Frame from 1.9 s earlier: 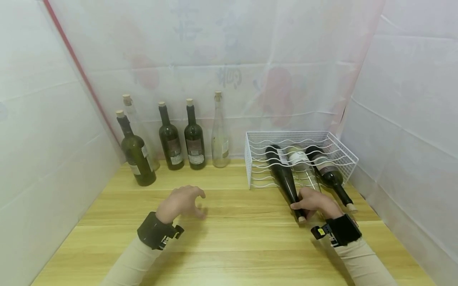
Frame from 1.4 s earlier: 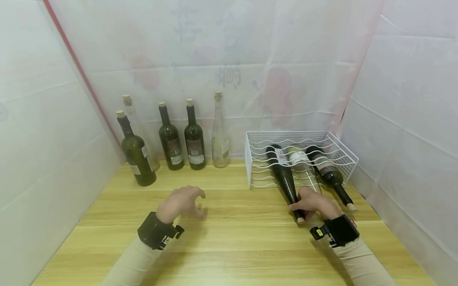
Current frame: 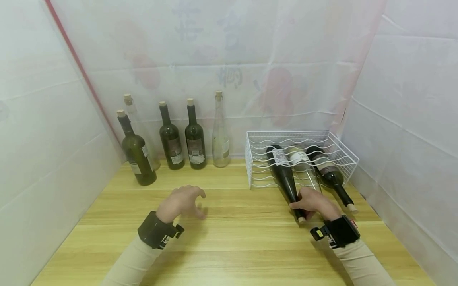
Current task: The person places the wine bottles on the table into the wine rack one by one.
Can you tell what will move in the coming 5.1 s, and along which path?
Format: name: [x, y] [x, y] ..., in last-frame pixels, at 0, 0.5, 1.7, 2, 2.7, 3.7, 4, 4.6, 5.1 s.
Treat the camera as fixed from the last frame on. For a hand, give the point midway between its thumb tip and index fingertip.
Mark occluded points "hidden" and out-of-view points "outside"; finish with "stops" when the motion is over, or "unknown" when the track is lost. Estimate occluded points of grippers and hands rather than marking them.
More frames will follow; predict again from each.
left hand: [206, 211] [206, 211] [206, 211] [205, 211] [203, 208] [157, 187] [145, 187] [140, 175] [144, 169]
right hand: [300, 209] [299, 207] [299, 208] [298, 208] [297, 208] [282, 215] stops

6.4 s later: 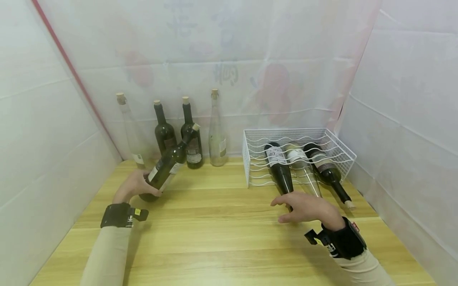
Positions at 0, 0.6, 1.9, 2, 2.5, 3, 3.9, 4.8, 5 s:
olive green wine bottle with cork: [168, 166] [183, 181] [216, 205] [217, 206] [222, 212] [227, 210] [244, 201] [269, 193] [272, 191]
left hand: [159, 189] [165, 202] [194, 218] [196, 219] [201, 223] [205, 222] [200, 216] stops
right hand: [278, 217] [277, 217] [265, 201] [265, 204] [265, 213] [270, 209] [290, 203] [310, 194] [312, 192]

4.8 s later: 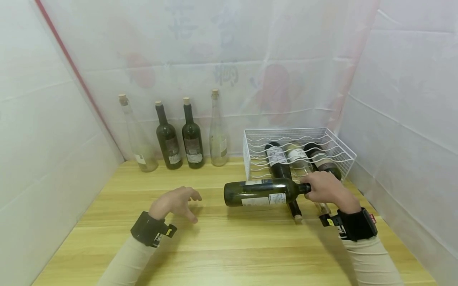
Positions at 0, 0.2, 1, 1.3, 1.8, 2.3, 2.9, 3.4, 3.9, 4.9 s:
olive green wine bottle with cork: [268, 192] [272, 190] [284, 186] [287, 185] [292, 185] [292, 182] [287, 181] [284, 179] [280, 177] [274, 174]
left hand: [200, 214] [200, 215] [195, 210] stops
right hand: [310, 193] [312, 192] [325, 192] [329, 190] [333, 191] [334, 197] [332, 202] [321, 200] [311, 192] [295, 189]

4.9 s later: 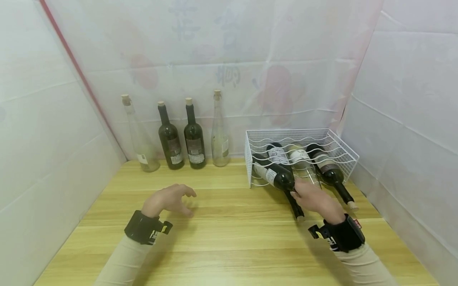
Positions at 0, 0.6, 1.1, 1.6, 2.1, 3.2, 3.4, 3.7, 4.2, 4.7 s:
olive green wine bottle with cork: [276, 175] [271, 174] [269, 174] [266, 175] [264, 174] stops
right hand: [297, 190] [289, 191] [287, 190] [281, 192] [274, 200] [269, 200] stops

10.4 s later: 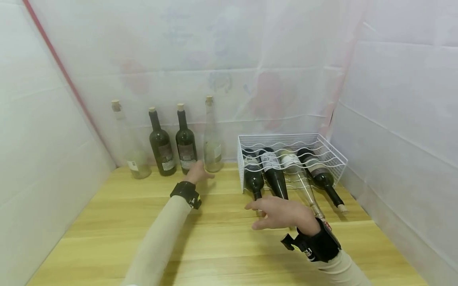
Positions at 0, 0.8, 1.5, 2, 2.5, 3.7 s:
clear glass bottle with cork: [212, 141] [212, 140] [214, 146] [215, 149] [218, 161] [226, 203]
left hand: [212, 174] [213, 162] [218, 167] [217, 173] [203, 183] [192, 205]
right hand: [251, 221] [253, 223] [255, 223] [256, 222] [261, 214] [267, 205]

